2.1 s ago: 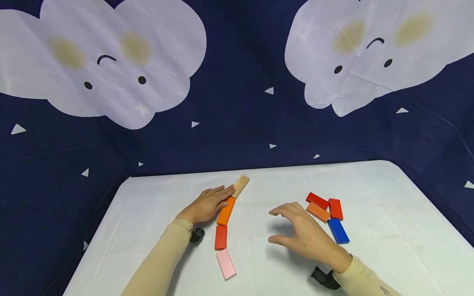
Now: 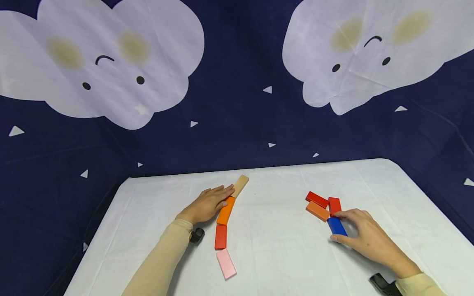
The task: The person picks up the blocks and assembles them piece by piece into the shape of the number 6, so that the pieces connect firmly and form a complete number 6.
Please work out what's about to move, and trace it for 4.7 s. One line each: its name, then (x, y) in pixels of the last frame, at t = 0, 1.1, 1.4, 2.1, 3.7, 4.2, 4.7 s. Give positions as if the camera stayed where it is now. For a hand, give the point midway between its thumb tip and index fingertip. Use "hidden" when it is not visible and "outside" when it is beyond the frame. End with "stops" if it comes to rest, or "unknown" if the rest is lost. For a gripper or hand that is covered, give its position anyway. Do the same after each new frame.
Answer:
blue block: (337, 228) (338, 232) (336, 235) (306, 242) (264, 265) (257, 270) (253, 273)
right hand: (332, 228) (336, 234) (333, 236) (304, 244) (260, 270) (253, 275) (250, 278)

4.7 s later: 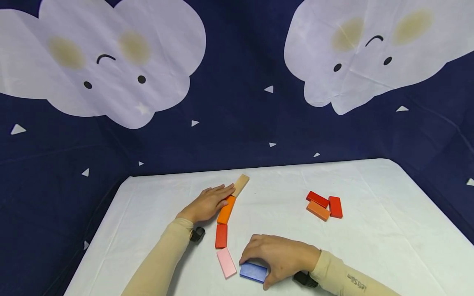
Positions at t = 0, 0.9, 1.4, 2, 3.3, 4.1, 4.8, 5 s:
right hand: (251, 277) (254, 275) (246, 267) (228, 264) (241, 247) (286, 216) (312, 206) (318, 206)

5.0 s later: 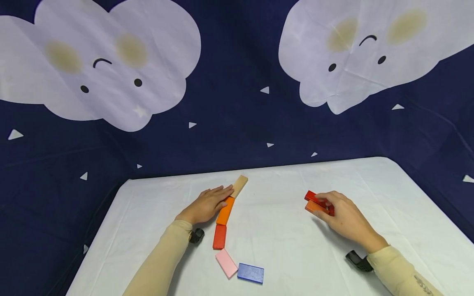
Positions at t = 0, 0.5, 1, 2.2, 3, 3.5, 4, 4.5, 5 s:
salmon orange block: (315, 209) (315, 212) (312, 215) (307, 223) (292, 244) (282, 257) (280, 266) stops
right hand: (316, 205) (316, 212) (310, 215) (306, 224) (290, 244) (282, 258) (279, 270) (279, 270) (277, 263)

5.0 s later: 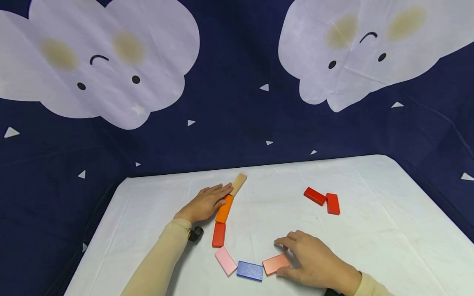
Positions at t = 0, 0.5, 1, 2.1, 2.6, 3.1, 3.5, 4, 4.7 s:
right hand: (276, 261) (272, 268) (281, 264) (280, 258) (294, 235) (311, 215) (324, 202) (335, 193) (334, 199)

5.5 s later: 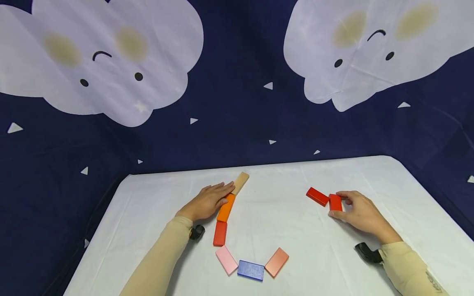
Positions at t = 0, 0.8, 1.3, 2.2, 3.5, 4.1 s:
red block: (335, 204) (332, 202) (316, 206) (289, 217) (275, 233) (273, 234)
right hand: (334, 205) (330, 202) (314, 206) (288, 217) (273, 235) (272, 234)

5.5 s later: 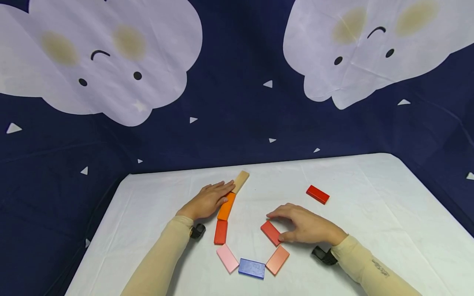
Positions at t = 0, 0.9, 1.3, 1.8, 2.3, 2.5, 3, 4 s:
right hand: (274, 229) (313, 189) (314, 188) (316, 194) (320, 195) (320, 195) (315, 196) (314, 199)

